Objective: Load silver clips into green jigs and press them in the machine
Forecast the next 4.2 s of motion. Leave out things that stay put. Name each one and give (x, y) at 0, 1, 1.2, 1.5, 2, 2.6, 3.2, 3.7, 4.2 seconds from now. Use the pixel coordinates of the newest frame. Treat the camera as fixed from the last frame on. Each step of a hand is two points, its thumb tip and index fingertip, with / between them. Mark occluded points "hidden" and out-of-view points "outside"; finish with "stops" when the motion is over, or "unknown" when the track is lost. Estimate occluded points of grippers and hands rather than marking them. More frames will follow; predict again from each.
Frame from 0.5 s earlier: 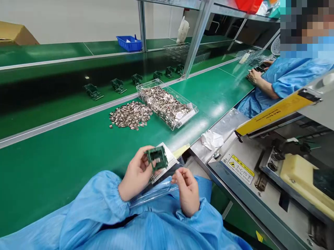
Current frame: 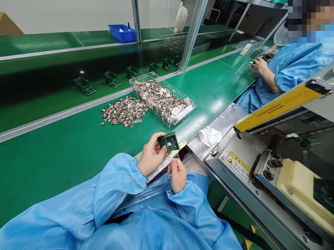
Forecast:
green plastic jig: (169, 142) (169, 141) (170, 141) (170, 141) (170, 141) (167, 142) (171, 148) (172, 151) hidden
left hand: (168, 147)/(165, 135) (167, 146)/(166, 135) (168, 147)/(166, 135) (168, 147)/(167, 135) (168, 147)/(166, 135) (169, 145)/(164, 134) (168, 152)/(169, 140) (169, 155)/(170, 143) (305, 211)/(310, 177)
right hand: (174, 159)/(169, 169) (161, 170)/(157, 179) (161, 172)/(159, 180) (163, 174)/(159, 179) (164, 173)/(162, 181) (182, 164)/(183, 166) (171, 150)/(171, 152) (181, 156)/(183, 148) unknown

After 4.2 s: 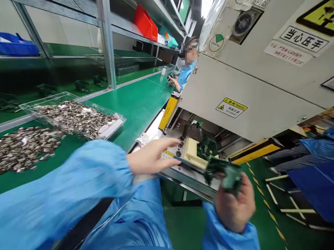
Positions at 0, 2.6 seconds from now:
green plastic jig: (207, 149) outside
left hand: (178, 165)/(181, 144) outside

